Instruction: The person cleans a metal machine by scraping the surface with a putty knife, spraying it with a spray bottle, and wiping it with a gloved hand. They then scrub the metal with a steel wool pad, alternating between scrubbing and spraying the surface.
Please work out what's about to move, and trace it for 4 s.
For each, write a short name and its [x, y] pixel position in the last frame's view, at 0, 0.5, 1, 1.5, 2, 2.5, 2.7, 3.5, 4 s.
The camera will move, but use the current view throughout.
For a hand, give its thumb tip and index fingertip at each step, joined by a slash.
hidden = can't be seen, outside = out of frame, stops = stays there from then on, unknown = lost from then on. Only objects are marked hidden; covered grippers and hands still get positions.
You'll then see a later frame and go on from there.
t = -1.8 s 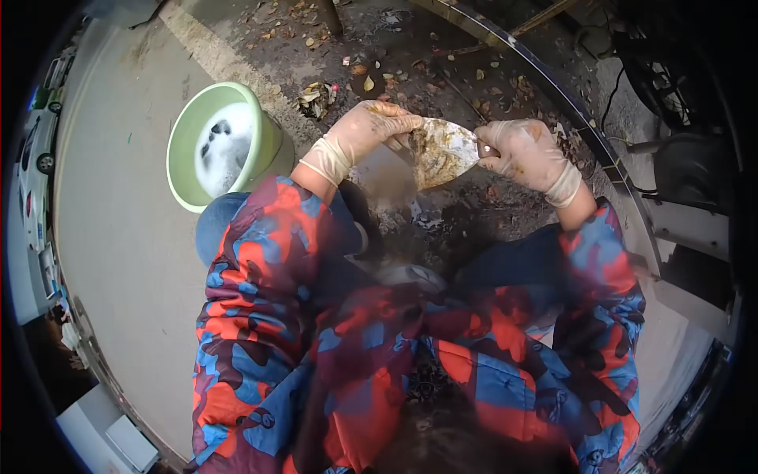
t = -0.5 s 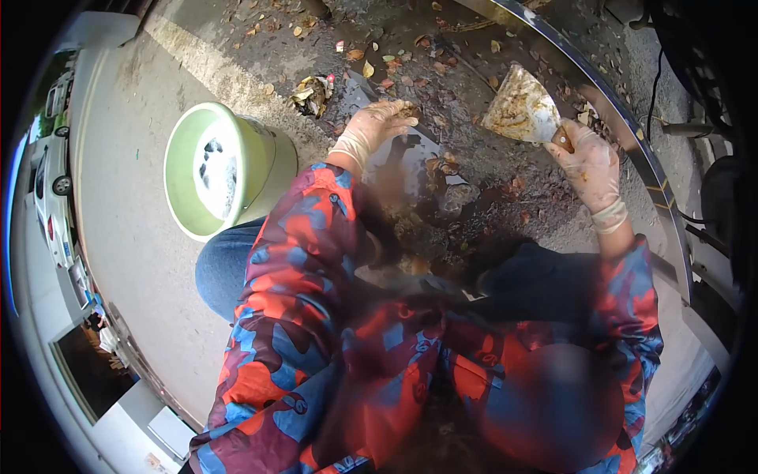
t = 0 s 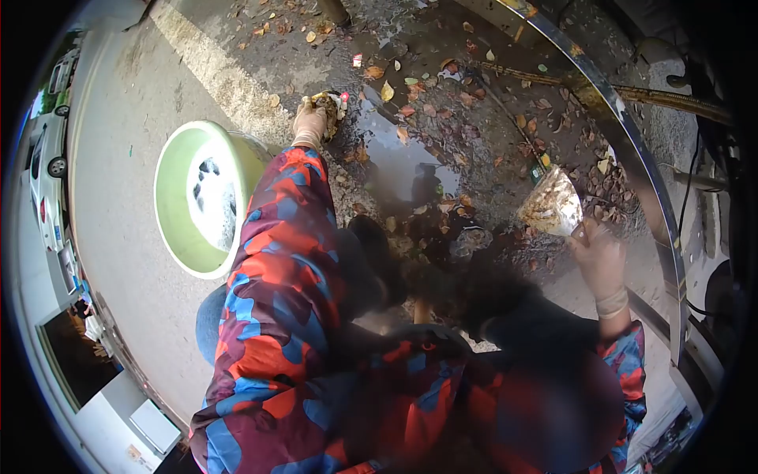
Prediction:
putty knife with wooden handle: [557, 207] [560, 207] [636, 333] hidden hidden hidden hidden hidden hidden
left hand: [319, 101]/[313, 98] [352, 143]/[327, 123] [414, 150]/[395, 141] [426, 70]/[410, 53] [435, 56]/[429, 48] [428, 47]/[424, 41] [447, 48]/[441, 43] [443, 54]/[440, 51] [431, 55]/[429, 50]
right hand: [572, 240]/[583, 233] [574, 244]/[587, 236] [624, 365]/[671, 333] unknown

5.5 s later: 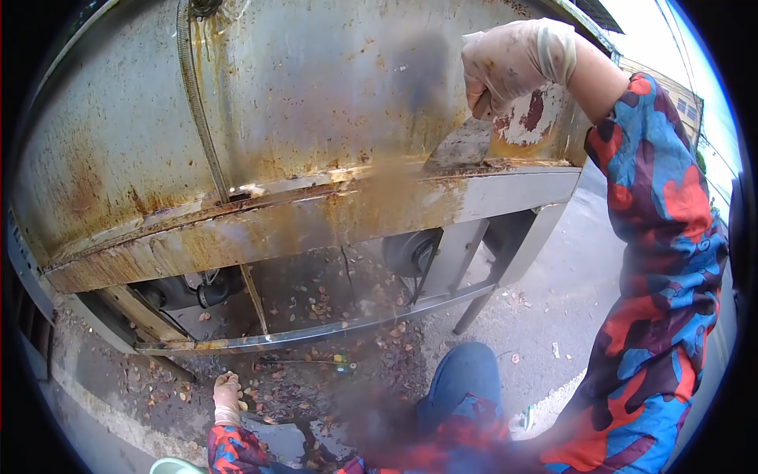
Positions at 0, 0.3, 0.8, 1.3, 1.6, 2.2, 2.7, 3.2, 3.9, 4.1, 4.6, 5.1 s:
putty knife with wooden handle: [464, 142] [467, 140] [507, 148] [542, 141] [524, 151] [553, 161] [552, 135] [555, 160] [575, 163] [573, 162] [573, 165] [584, 78]
right hand: [502, 111]/[483, 113] [515, 110]/[506, 106] [545, 133]/[527, 124] [581, 132]/[567, 127] [562, 134]/[547, 130] [586, 152]/[576, 146] [588, 164]/[579, 149] [590, 159]/[584, 156] [604, 160]/[599, 156] [604, 160]/[600, 154] [589, 171]/[599, 165] [606, 100]/[614, 101]

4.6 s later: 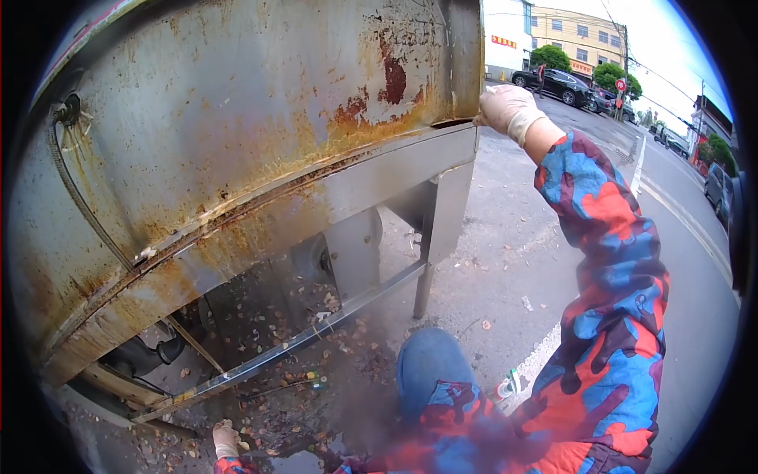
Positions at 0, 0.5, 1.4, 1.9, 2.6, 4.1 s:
putty knife with wooden handle: [459, 121] [443, 27] [415, 117] [224, 188] [145, 229] [137, 222]
right hand: [479, 122]/[491, 111] [473, 40]/[486, 39] [450, 126]/[454, 106] [264, 155]/[272, 137] [185, 225]/[188, 220] [169, 203]/[165, 187]

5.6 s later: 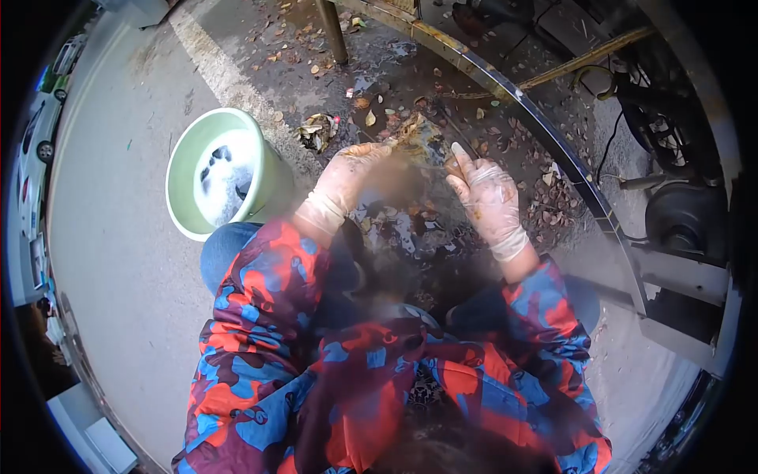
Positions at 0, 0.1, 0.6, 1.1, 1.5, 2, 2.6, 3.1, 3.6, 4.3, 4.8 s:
putty knife with wooden handle: [426, 142] [420, 143] [405, 150] [370, 159] [421, 202] [431, 205] [432, 201] [448, 184] [608, 224] hidden hidden
left hand: [384, 150]/[393, 150] [382, 152]/[392, 155] [375, 149]/[380, 152] [338, 117]/[348, 119] [330, 131]/[328, 132] [308, 126]/[301, 124] [304, 125]/[303, 111] [319, 104]/[311, 95] [353, 58]/[349, 50] [363, 69]/[362, 60] [388, 78]/[385, 66]
right hand: [452, 179]/[460, 146] [450, 175]/[455, 144] [433, 173]/[428, 143] [408, 174]/[399, 149] [447, 217]/[445, 193] [455, 222]/[455, 201] [457, 220]/[455, 195] [475, 216]/[475, 185] [608, 282]/[640, 246] unknown

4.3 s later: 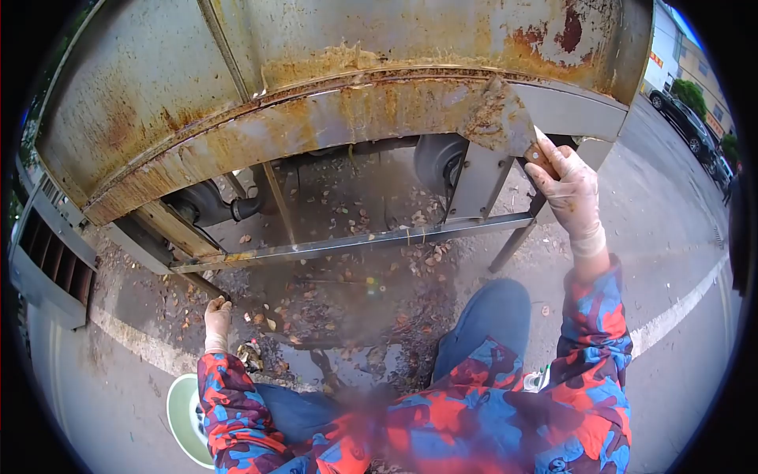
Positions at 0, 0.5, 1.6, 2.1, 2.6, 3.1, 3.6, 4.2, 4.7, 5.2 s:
putty knife with wooden handle: [506, 122] [445, 99] [347, 203] [315, 286] [320, 348] [342, 376] [275, 346] hidden hidden hidden
left hand: [229, 303]/[225, 298] [243, 299]/[237, 292] [295, 289]/[297, 273] [310, 309]/[316, 294] [306, 365]/[300, 358] [278, 365]/[271, 356] [279, 348]/[283, 344] [268, 388]/[268, 385] [276, 402]/[274, 398] [263, 411]/[260, 407]
right hand: [530, 169]/[536, 134] [480, 146]/[483, 104] [381, 238]/[380, 203] [349, 314]/[342, 287] [341, 361]/[340, 356] [358, 383]/[354, 369] [317, 359]/[310, 347] [578, 364]/[589, 351] [526, 381]/[540, 377] [534, 363]/[543, 357]

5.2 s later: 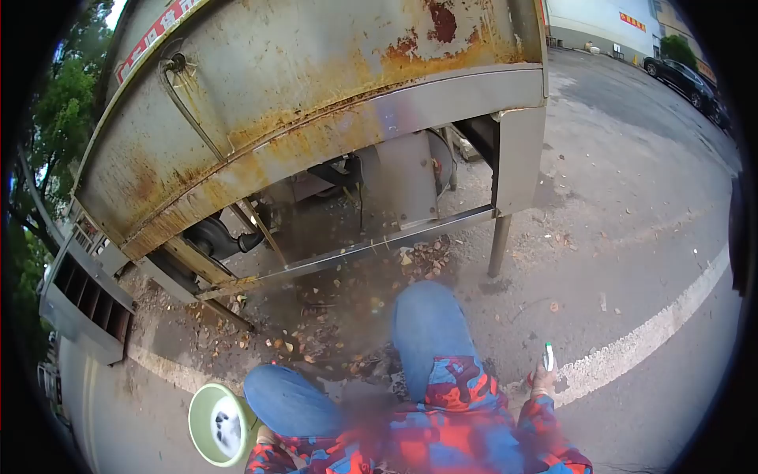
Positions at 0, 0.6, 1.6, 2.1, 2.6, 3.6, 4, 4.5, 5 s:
white spray bottle with green nozzle: [541, 371] [463, 242] [339, 244] [360, 233] [438, 255] [537, 325] [481, 208] [386, 191] [523, 261]
left hand: [270, 414]/[268, 412] [331, 295]/[345, 272] [302, 258]/[335, 247] [323, 239]/[360, 237] [394, 269]/[393, 241] [333, 157]/[300, 127] [342, 194]/[309, 164] [310, 221]/[278, 195] [358, 183]/[343, 139]
right hand: [539, 360]/[549, 353] [453, 236]/[469, 202] [287, 237]/[288, 201] [316, 212]/[325, 183] [454, 216]/[462, 188] [545, 304]/[549, 296] [475, 196]/[482, 167] [357, 171]/[356, 143] [527, 238]/[535, 220]

